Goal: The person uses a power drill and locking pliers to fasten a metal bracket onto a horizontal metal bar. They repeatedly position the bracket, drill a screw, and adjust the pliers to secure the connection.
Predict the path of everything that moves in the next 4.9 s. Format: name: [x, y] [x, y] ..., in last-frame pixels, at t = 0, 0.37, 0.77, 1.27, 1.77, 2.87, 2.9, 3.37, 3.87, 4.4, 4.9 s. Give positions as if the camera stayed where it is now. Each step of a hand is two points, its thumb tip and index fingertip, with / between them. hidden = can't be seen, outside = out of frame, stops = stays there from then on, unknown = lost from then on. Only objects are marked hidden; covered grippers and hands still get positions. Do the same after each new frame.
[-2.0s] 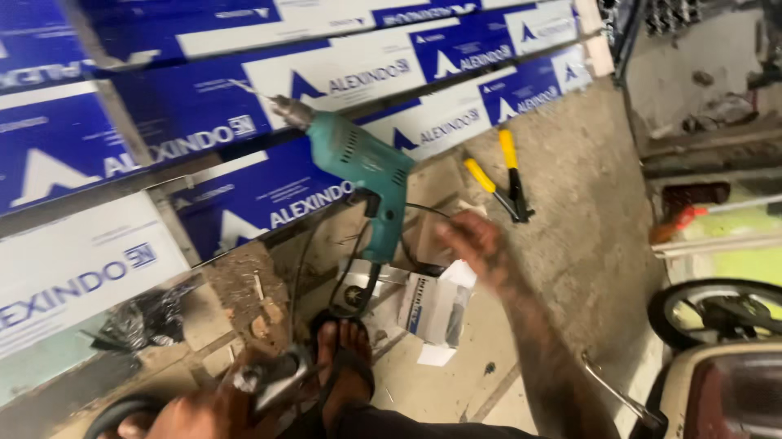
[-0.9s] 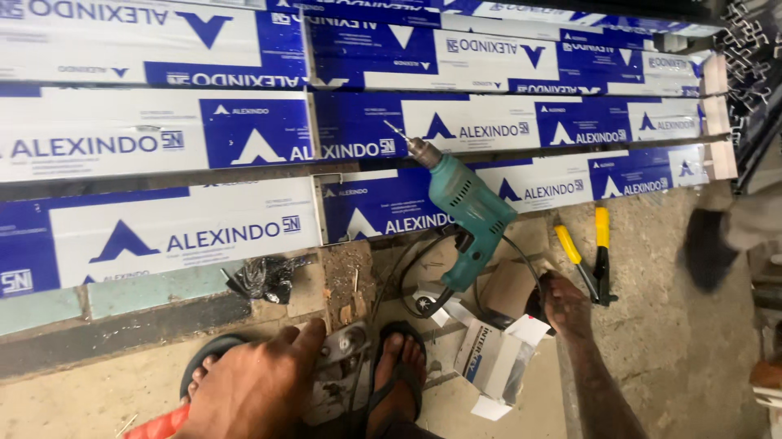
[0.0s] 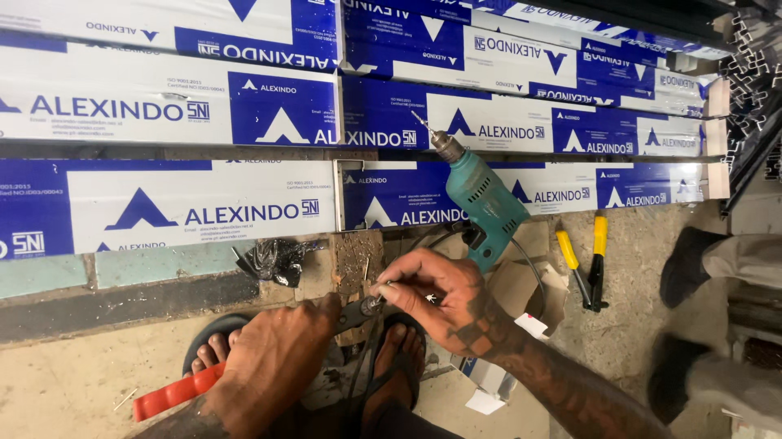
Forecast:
hand riveter with orange handles: [336, 321] [341, 319] [402, 284] [405, 225] [403, 223] [402, 227] [401, 227] [398, 212] [405, 226] [406, 221] [403, 231]
small silver rivet: [376, 296] [371, 295] [352, 195] hidden hidden hidden hidden hidden hidden hidden hidden
left hand: [307, 323]/[321, 318] [314, 327]/[323, 315] [420, 317]/[389, 230] [339, 246]/[326, 203] [341, 237]/[324, 206] [340, 242]/[355, 195] [340, 242]/[355, 194] [344, 243]/[354, 197] [341, 246]/[354, 198] [344, 247]/[355, 199] [337, 246]/[355, 197]
right hand: [386, 293]/[383, 287] [384, 314]/[372, 278] [397, 361]/[378, 333] [400, 278]/[389, 229] [400, 271]/[386, 223] [378, 254]/[401, 257] [378, 253]/[401, 255] [394, 243]/[394, 211] [379, 246]/[397, 234] [412, 247]/[408, 210] [388, 280]/[400, 261]

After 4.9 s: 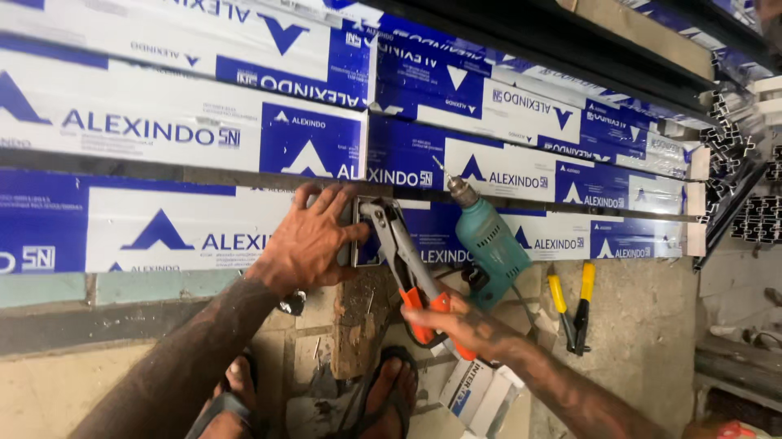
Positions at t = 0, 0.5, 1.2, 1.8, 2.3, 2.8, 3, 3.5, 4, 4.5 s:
hand riveter with orange handles: [411, 268] [425, 274] [428, 369] [462, 378] [454, 268] [415, 252] stops
left hand: [348, 281]/[369, 233] [357, 279]/[366, 235] [409, 415]/[412, 365] [451, 427]/[448, 401] [350, 281]/[347, 224] [355, 279]/[346, 219] [355, 282]/[347, 217] [348, 279]/[349, 215] [351, 283]/[369, 232] [352, 282]/[370, 230]
right hand: [397, 320]/[406, 299] [414, 311]/[411, 310] [398, 392]/[377, 377] [425, 374]/[390, 341] [444, 277]/[432, 255] [452, 278]/[457, 240] [497, 277]/[534, 251] [505, 244]/[499, 254] [503, 241]/[495, 247] [524, 246]/[511, 254]

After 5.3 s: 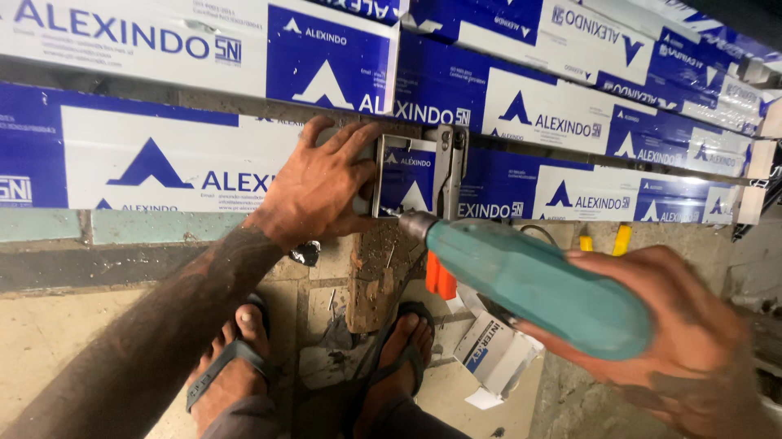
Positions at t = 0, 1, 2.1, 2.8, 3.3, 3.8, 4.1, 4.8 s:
teal power drill: [532, 280] [499, 246] [487, 259] [499, 255] [491, 256] [498, 257] stops
left hand: [380, 230]/[376, 173] [381, 232]/[379, 160] stops
right hand: [541, 347]/[592, 256] [517, 308]/[532, 207] [500, 319]/[511, 222] [505, 312]/[527, 217] [504, 309]/[517, 220] [505, 318]/[527, 227] [499, 310]/[526, 225] [506, 315]/[528, 222]

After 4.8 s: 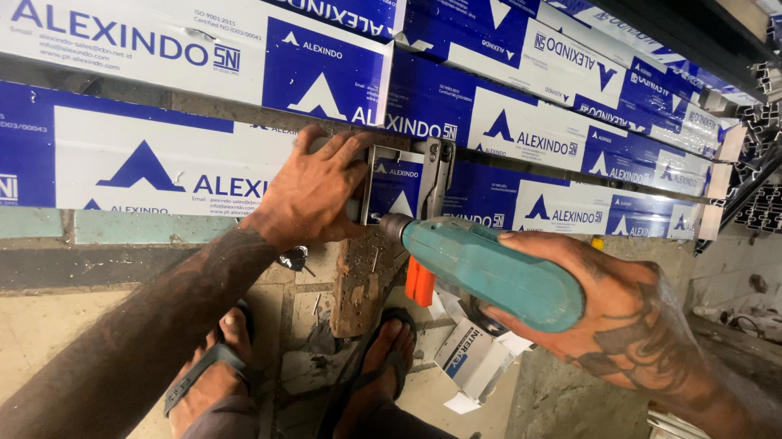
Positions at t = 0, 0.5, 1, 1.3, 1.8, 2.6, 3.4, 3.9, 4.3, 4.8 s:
teal power drill: [489, 268] [490, 266] [486, 273] [486, 273] [481, 281] [468, 279] [464, 277] [470, 277] [483, 272] [579, 268]
right hand: [491, 322]/[513, 235] [500, 336]/[520, 237] [491, 329]/[510, 243] [487, 321]/[507, 245] [487, 329]/[490, 246] [493, 320]/[482, 251] [495, 320]/[478, 251] [496, 322]/[480, 253] [485, 318]/[495, 242] [583, 334]/[614, 228]

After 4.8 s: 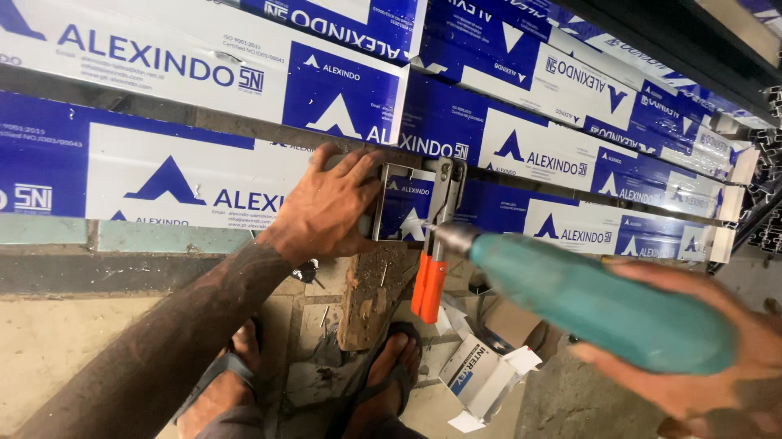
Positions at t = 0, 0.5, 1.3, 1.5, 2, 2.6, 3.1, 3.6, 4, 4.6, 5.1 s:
teal power drill: [586, 296] [550, 222] [528, 222] [524, 226] stops
left hand: [380, 251]/[378, 188] [376, 255]/[389, 187] [374, 241]/[380, 190] [374, 245]/[367, 205] [380, 249]/[364, 215] [369, 252]/[376, 202] [369, 252]/[363, 205] [358, 255]/[362, 192] [359, 256]/[351, 203] [357, 259]/[343, 208] [373, 281]/[372, 207]
right hand: [590, 360]/[623, 255] [570, 241]/[538, 236] [545, 257]/[546, 266] [576, 314]/[570, 316] [532, 321]/[532, 314] [523, 329]/[527, 324] [561, 324]/[555, 327] [552, 335]/[548, 332] [547, 337]/[538, 319] [536, 323]/[539, 327] [602, 313]/[595, 315]

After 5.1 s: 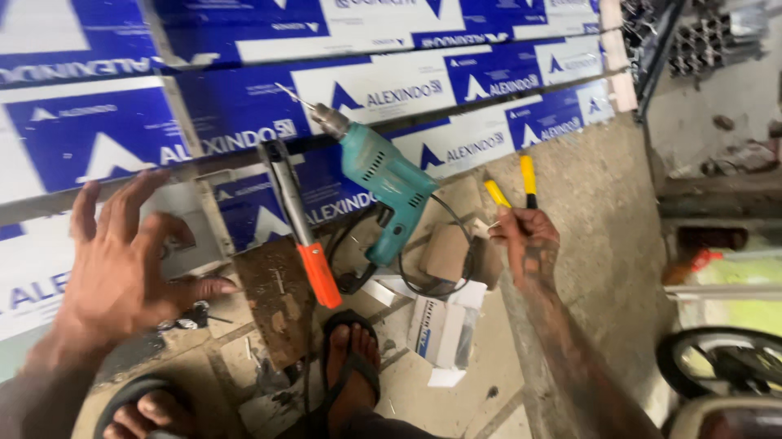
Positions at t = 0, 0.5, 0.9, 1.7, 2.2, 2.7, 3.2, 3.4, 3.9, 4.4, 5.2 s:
hand riveter with orange handles: [301, 223] [301, 223] [305, 214] [308, 300] [312, 294] [308, 293] [300, 308] [329, 320] [326, 267] [317, 268] [296, 274]
small silver rivet: [495, 226] [277, 329] [193, 270] [134, 245] [138, 252] [169, 251] [175, 293] [256, 298] [236, 231] hidden hidden
left hand: [228, 297]/[173, 228] [292, 331]/[283, 331] [213, 276]/[214, 268] [148, 247]/[150, 243] [154, 255]/[152, 248] [159, 264]/[173, 246] [169, 293]/[192, 269] [241, 301]/[262, 283] [232, 276]/[201, 227] [229, 262]/[203, 230] [238, 267]/[209, 211]
right hand: [500, 213]/[499, 217] [281, 326]/[285, 301] [322, 244]/[316, 250] [333, 342]/[340, 346] [337, 342]/[320, 336] [331, 338]/[321, 330] [350, 336]/[345, 309] [326, 351]/[311, 335] [302, 283]/[330, 285] [278, 285]/[317, 281] [309, 288]/[283, 240]

